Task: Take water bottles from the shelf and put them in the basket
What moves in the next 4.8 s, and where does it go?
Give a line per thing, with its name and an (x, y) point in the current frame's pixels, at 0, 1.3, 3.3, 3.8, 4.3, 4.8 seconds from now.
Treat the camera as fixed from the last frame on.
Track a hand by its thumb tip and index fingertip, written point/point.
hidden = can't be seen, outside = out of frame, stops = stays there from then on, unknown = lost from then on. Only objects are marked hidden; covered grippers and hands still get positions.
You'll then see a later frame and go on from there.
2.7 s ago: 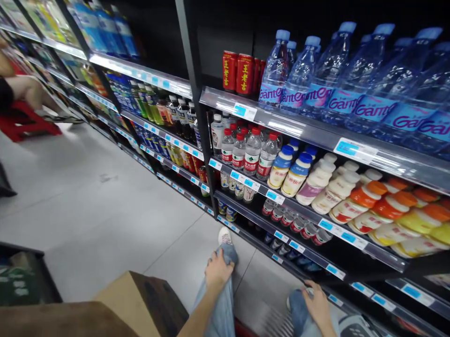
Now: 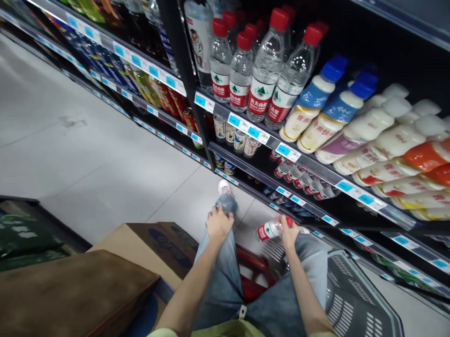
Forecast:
small red-capped water bottle: hidden (284, 231) (291, 282) hidden hidden hidden
left hand: (226, 212)/(222, 211) (228, 211)/(219, 207) (228, 207)/(220, 198) (234, 208)/(224, 204) (231, 212)/(224, 210) (229, 212)/(225, 210)

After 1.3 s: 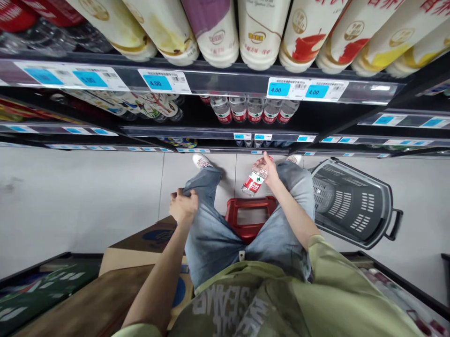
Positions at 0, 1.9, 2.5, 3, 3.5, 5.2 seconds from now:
small red-capped water bottle: (256, 179) (293, 203) hidden hidden hidden hidden
small red-capped water bottle: (221, 110) (221, 110) (221, 110) (221, 110) (221, 110) (250, 171)
left hand: (191, 191)/(184, 190) (191, 187)/(181, 181) (195, 185)/(187, 186) (193, 191)/(189, 191) stops
right hand: (262, 145)/(263, 160) (292, 203)/(297, 202) (317, 192)/(315, 193) (253, 127)/(259, 111) (207, 96)/(217, 91) (247, 145)/(255, 152)

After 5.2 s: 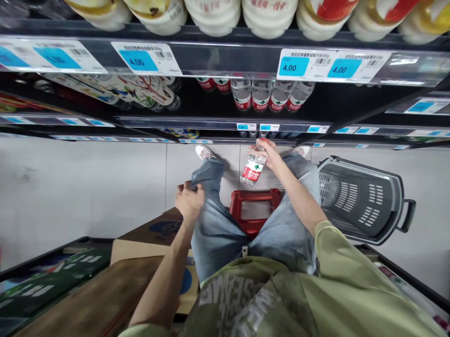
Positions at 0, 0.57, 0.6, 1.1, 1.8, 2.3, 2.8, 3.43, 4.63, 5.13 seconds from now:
small red-capped water bottle: (255, 165) (254, 168) (254, 167) (253, 160) (253, 158) (252, 159) (254, 155) (254, 157) (329, 168) (317, 189)
left hand: (197, 185)/(191, 183) (251, 180)/(253, 171) (253, 181)/(254, 171) (262, 178)/(255, 168) (258, 173)/(255, 165) (257, 169)/(255, 163) (264, 172)/(252, 154) (260, 173)/(248, 153) (254, 185)/(259, 178) (251, 183)/(255, 179)
right hand: (252, 136)/(260, 144) (249, 139)/(254, 146) (248, 139)/(254, 146) (241, 141)/(248, 144) (247, 134)/(250, 139) (245, 132)/(243, 139) (249, 133)/(249, 140) unknown

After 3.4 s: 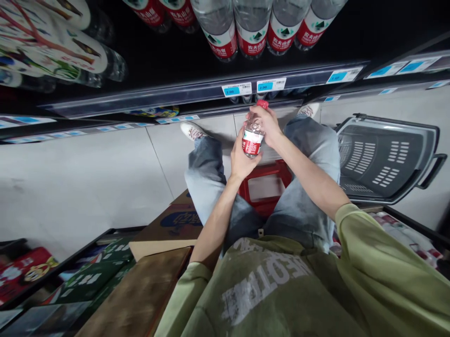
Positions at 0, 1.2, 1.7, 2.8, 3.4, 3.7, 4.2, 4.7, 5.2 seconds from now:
small red-capped water bottle: (254, 132) (356, 136) (327, 156) hidden hidden hidden hidden hidden (334, 195)
small red-capped water bottle: (217, 26) (217, 26) (217, 26) (217, 26) (217, 26) (217, 26) (216, 33) (204, 105) (233, 192)
left hand: (264, 152)/(245, 127) (257, 164)/(262, 155) (254, 162)/(257, 155) (257, 166)/(260, 159) (242, 162)/(248, 156) (229, 129)/(228, 106) (207, 31)/outside (201, 104)/(196, 111) (226, 185)/(217, 183)

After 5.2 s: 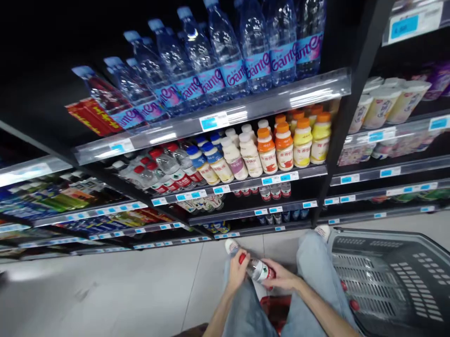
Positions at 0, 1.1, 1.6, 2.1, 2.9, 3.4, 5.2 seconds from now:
small red-capped water bottle: (256, 269) (261, 254) (260, 253) (261, 251) (263, 249) (261, 251) (270, 254)
left hand: (252, 255)/(247, 262) (254, 247)/(255, 242) (255, 245)/(254, 242) (254, 244)/(253, 241) (259, 248)/(255, 239) (257, 251)/(256, 238) (263, 250)/(261, 241)

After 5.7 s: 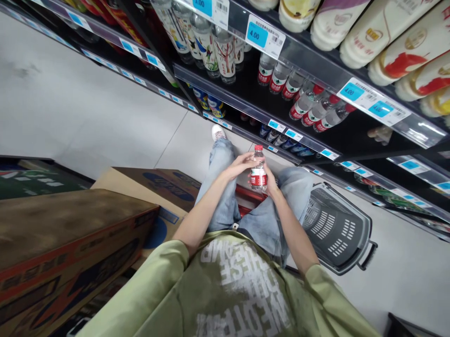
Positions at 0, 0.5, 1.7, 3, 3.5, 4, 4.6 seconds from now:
small red-capped water bottle: (258, 168) (258, 170) (258, 171) (312, 213) (302, 206) (294, 200) hidden
left hand: (262, 164)/(262, 156) (261, 165)/(260, 157) (261, 179)/(256, 171) (246, 189)/(248, 187) unknown

